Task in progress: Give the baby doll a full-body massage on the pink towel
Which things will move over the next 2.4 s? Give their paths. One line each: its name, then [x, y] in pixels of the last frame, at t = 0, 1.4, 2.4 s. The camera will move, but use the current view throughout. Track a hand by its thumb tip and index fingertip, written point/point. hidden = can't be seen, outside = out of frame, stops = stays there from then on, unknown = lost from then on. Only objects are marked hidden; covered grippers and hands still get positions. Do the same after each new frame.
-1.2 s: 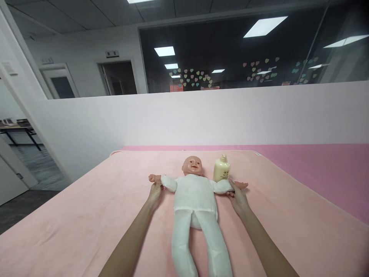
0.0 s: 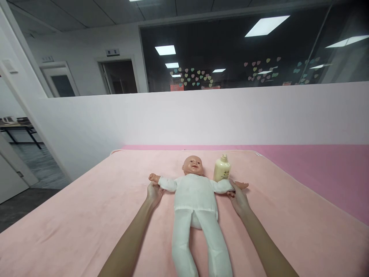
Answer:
left hand: [159, 184]/[159, 181] [171, 180]/[162, 172] [172, 184]/[168, 182]

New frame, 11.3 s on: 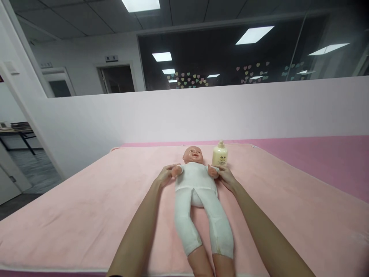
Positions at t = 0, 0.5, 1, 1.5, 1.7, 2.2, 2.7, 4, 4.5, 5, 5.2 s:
left hand: [178, 172]/[179, 168] [181, 165]/[177, 171] [180, 170]/[181, 167] [179, 168]/[181, 166] [180, 166]/[180, 169] [179, 165]/[179, 171] [178, 172]/[179, 167] [178, 166]/[180, 165] [179, 162]/[177, 169] [176, 172]/[177, 169] [177, 164]/[179, 167]
right hand: [213, 172]/[212, 166] [208, 166]/[210, 171] [213, 172]/[211, 167] [212, 169]/[210, 166] [211, 168]/[210, 166] [210, 168]/[210, 168] [213, 170]/[211, 166] [211, 169]/[209, 165] [208, 165]/[206, 167] [213, 173]/[208, 170] [212, 169]/[209, 167]

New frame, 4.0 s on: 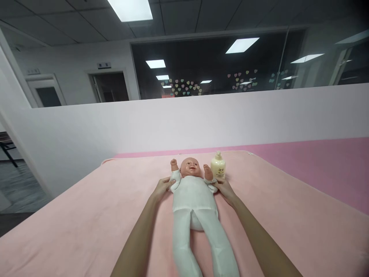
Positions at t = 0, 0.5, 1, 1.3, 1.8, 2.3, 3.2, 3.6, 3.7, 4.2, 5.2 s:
left hand: [175, 181]/[178, 179] [177, 176]/[175, 183] [174, 189]/[175, 184] [174, 179]/[177, 182] [177, 176]/[173, 185] [174, 185]/[174, 182] [176, 177]/[176, 181] [172, 182]/[174, 179] [173, 180]/[175, 180] [178, 177]/[174, 186] [177, 178]/[178, 181]

